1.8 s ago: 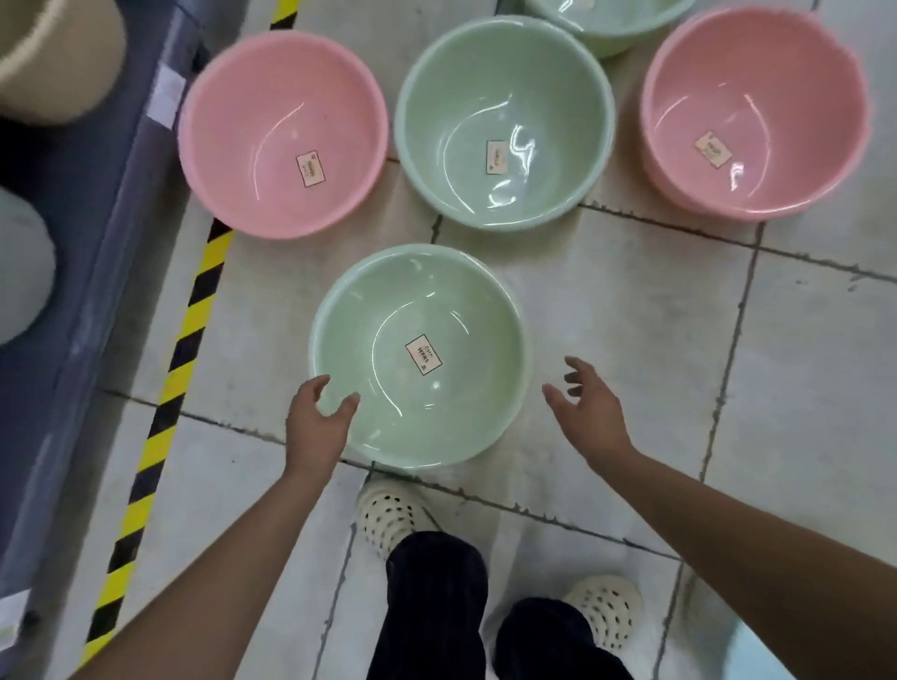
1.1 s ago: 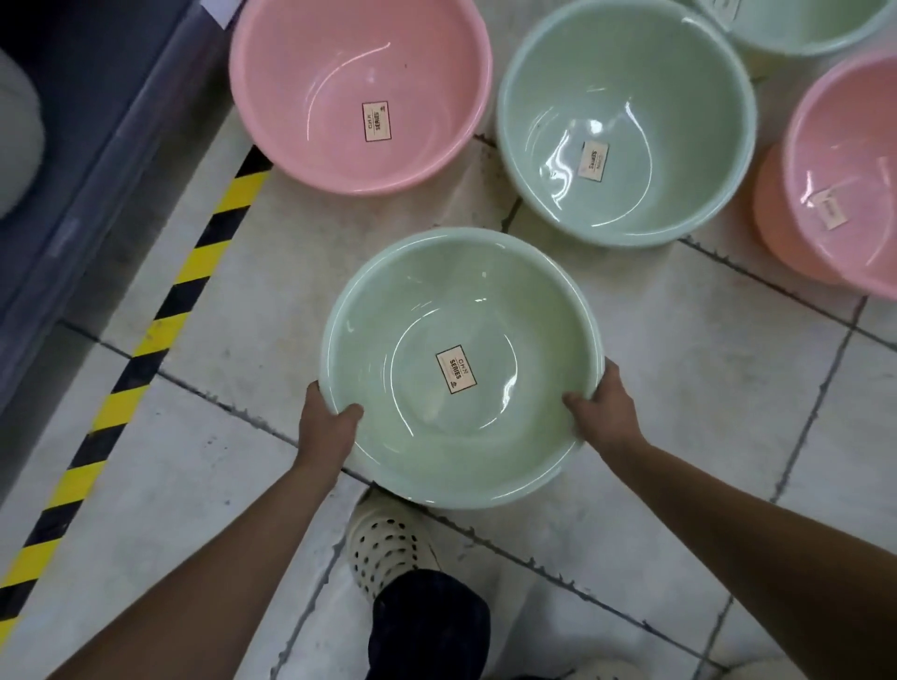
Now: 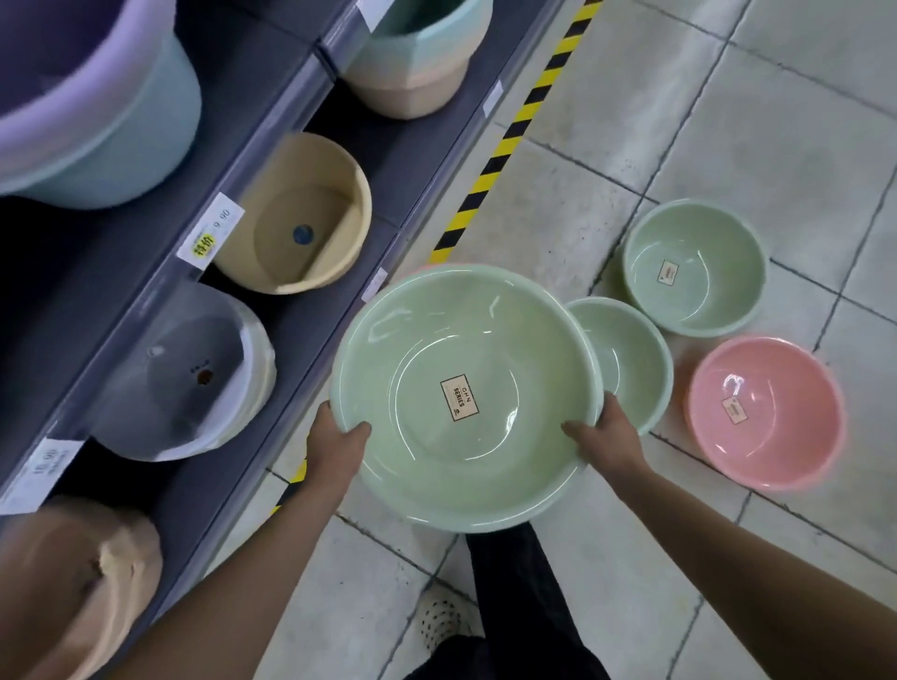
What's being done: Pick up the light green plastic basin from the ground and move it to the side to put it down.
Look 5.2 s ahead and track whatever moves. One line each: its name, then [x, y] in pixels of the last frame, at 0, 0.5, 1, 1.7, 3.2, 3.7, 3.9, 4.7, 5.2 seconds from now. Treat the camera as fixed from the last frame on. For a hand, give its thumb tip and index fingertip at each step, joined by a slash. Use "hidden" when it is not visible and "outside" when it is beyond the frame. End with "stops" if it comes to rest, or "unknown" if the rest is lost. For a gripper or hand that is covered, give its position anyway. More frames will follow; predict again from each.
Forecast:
light green plastic basin with rectangular label: [467, 397] [457, 341] [439, 336] [450, 321] [596, 379] [703, 343] [806, 292] [821, 217] [727, 254]
left hand: [367, 429]/[356, 411] [378, 355]/[370, 338] [378, 338]/[374, 327] [389, 319]/[377, 307] [543, 346]/[547, 335] [635, 272]/[628, 258] [721, 206]/[707, 191] [753, 151]/[738, 142] [684, 203]/[675, 196]
right hand: [569, 426]/[587, 396] [527, 370]/[542, 358] [492, 364]/[502, 366] [512, 352]/[522, 339] [636, 432]/[650, 427] [773, 418]/[777, 412] [894, 385]/outside [875, 300]/[881, 308] [759, 312]/[762, 320]

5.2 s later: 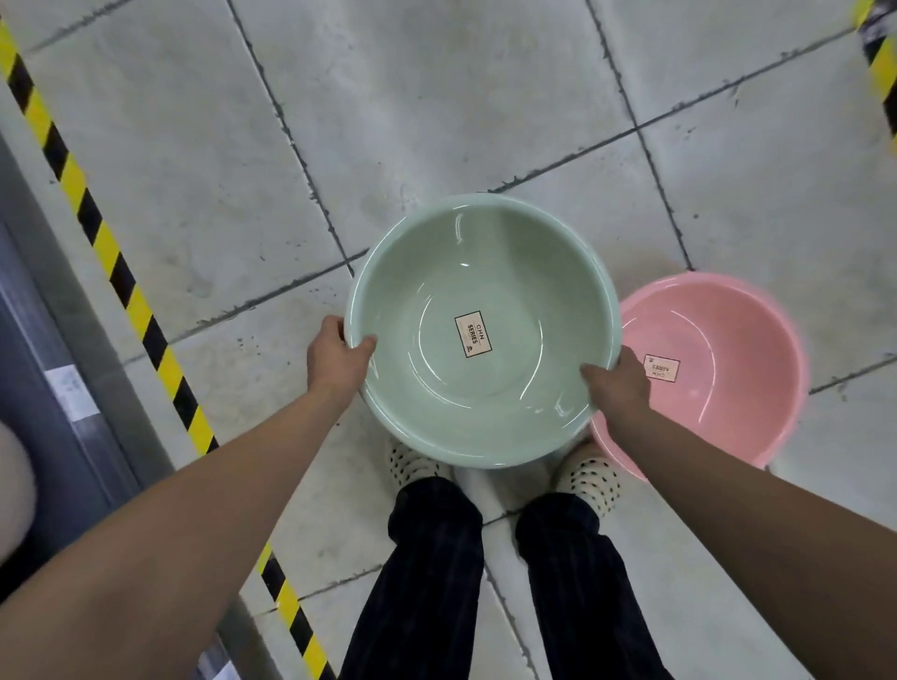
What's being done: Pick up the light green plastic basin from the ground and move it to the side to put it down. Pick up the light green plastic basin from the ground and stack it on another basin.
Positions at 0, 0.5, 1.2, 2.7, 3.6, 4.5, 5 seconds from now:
light green plastic basin with rectangular label: [484, 331] [471, 317] [585, 297] [713, 376] [794, 381] [768, 354] [768, 354]
left hand: [372, 335]/[356, 329] [378, 316]/[368, 301] [513, 247]/[503, 252] [722, 325]/[707, 314] [815, 342]/[801, 313] unknown
right hand: [586, 368]/[597, 351] [555, 351]/[573, 338] [735, 371]/[747, 358] [814, 482]/[818, 480] outside/[896, 519] unknown

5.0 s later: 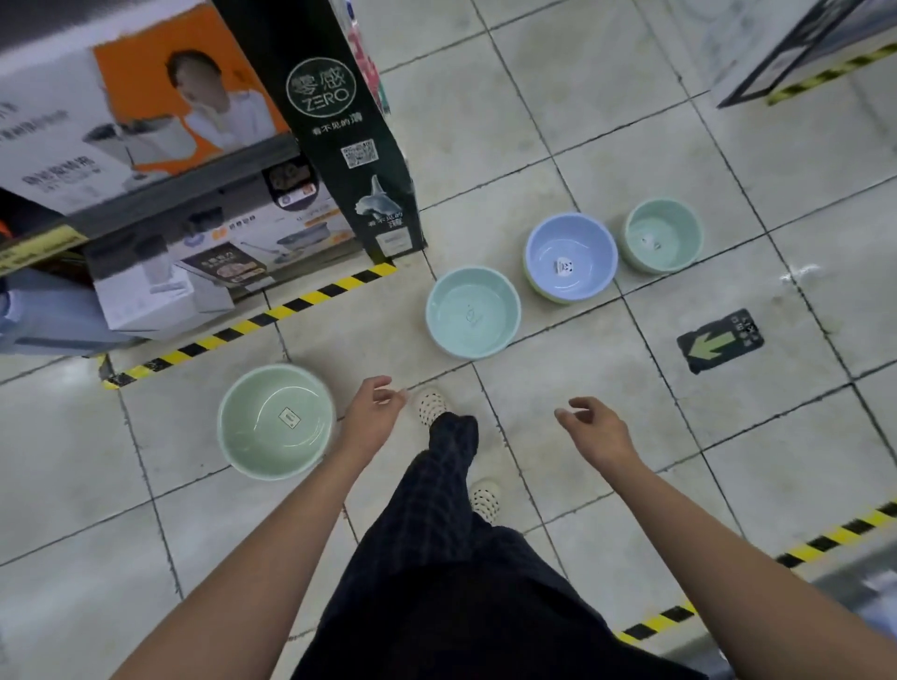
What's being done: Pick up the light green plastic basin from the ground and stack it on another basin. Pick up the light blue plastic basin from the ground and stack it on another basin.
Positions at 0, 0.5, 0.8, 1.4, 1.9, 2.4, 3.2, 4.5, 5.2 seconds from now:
pale teal basin with elephant print: [472, 311] [472, 311] [472, 311] [475, 316] [411, 310] [271, 377] [265, 417] stops
left hand: [407, 390]/[395, 383] [419, 279]/[405, 293] [437, 281]/[422, 291] [442, 325]/[429, 321] [374, 340]/[372, 335] [243, 433]/[240, 429] [259, 462]/[258, 461] [229, 448]/[223, 448] [272, 316]/[273, 316]
right hand: [559, 407]/[567, 404] [538, 288]/[545, 293] [514, 284]/[522, 284] [505, 303]/[509, 297] [442, 284]/[440, 276] [299, 336]/[290, 332] [274, 376]/[276, 374] [244, 368]/[249, 358] [423, 265]/[438, 251]

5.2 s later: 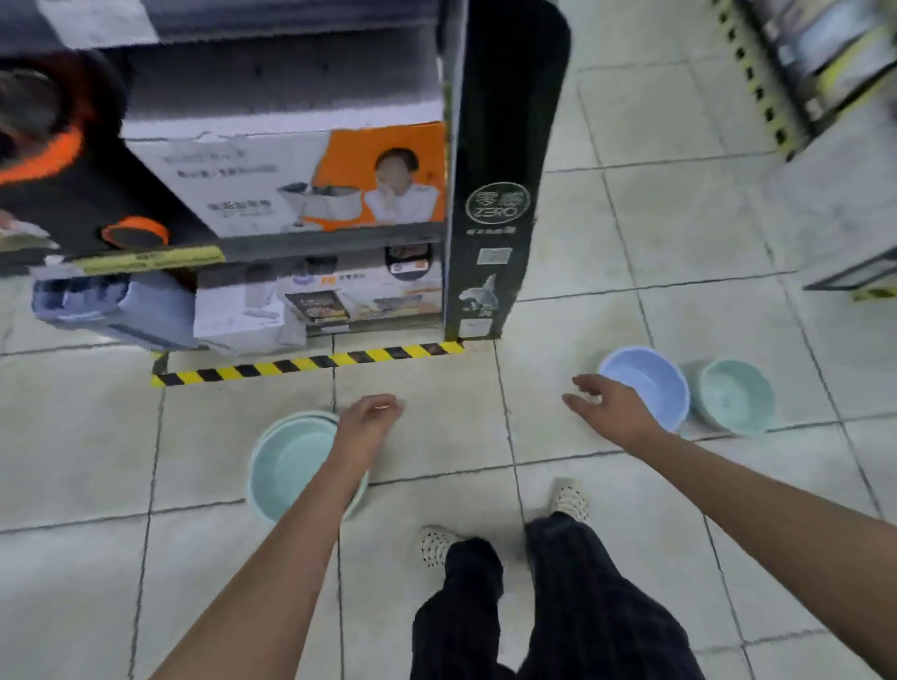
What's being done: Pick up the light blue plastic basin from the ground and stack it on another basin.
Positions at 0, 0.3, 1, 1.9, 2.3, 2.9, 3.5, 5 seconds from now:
light blue basin with panda sticker: [646, 387] [646, 387] [646, 387] [637, 390] [637, 386] [636, 351] [495, 479] [272, 475]
left hand: [405, 405]/[402, 402] [581, 386]/[567, 391] [780, 381]/[750, 384] [613, 390]/[592, 379] [604, 386]/[598, 382] [594, 381]/[590, 373] [471, 596]/[461, 584] [256, 527]/[250, 533]
right hand: [563, 396]/[573, 382] [762, 432]/[761, 420] outside [666, 415]/[681, 413] [671, 415]/[676, 405] [702, 365]/[697, 340] [580, 448]/[549, 400] [305, 438]/[301, 425]

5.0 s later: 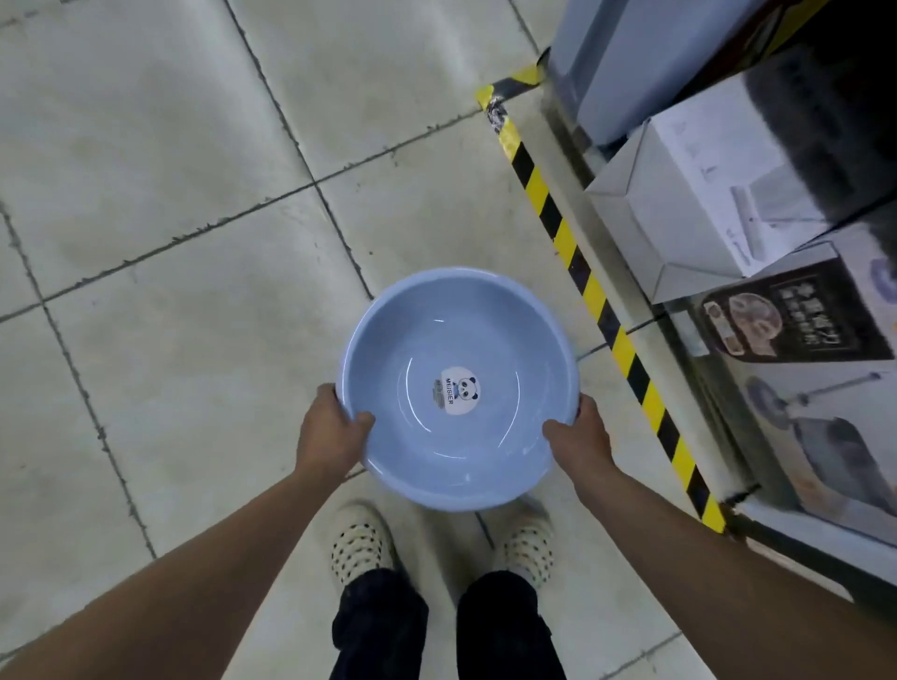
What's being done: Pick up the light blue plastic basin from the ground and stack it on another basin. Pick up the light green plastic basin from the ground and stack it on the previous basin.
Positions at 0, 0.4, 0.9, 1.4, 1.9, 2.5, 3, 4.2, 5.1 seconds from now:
light blue basin with panda sticker: [458, 388] [467, 401] [465, 401] [455, 414] stops
left hand: [367, 415]/[351, 401] [383, 417]/[372, 398] [384, 409]/[371, 394] [482, 320]/[460, 295] unknown
right hand: [549, 427]/[561, 397] [540, 444]/[553, 424] [531, 438]/[550, 425] [731, 379]/[726, 357] unknown

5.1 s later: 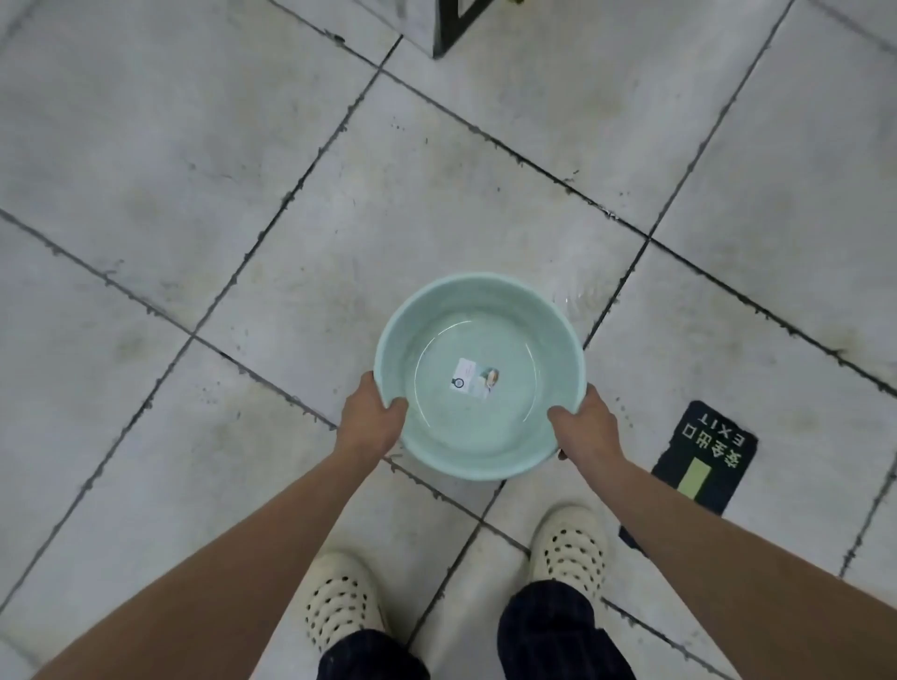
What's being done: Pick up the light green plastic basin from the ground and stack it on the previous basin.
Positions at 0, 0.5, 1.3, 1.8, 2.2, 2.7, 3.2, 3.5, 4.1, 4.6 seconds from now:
small mint green basin with stickers: [479, 376] [445, 59] hidden hidden hidden hidden hidden outside outside outside
left hand: [397, 402]/[385, 384] [13, 172]/[74, 116] unknown
right hand: [558, 413]/[560, 394] [848, 159]/[799, 77] unknown

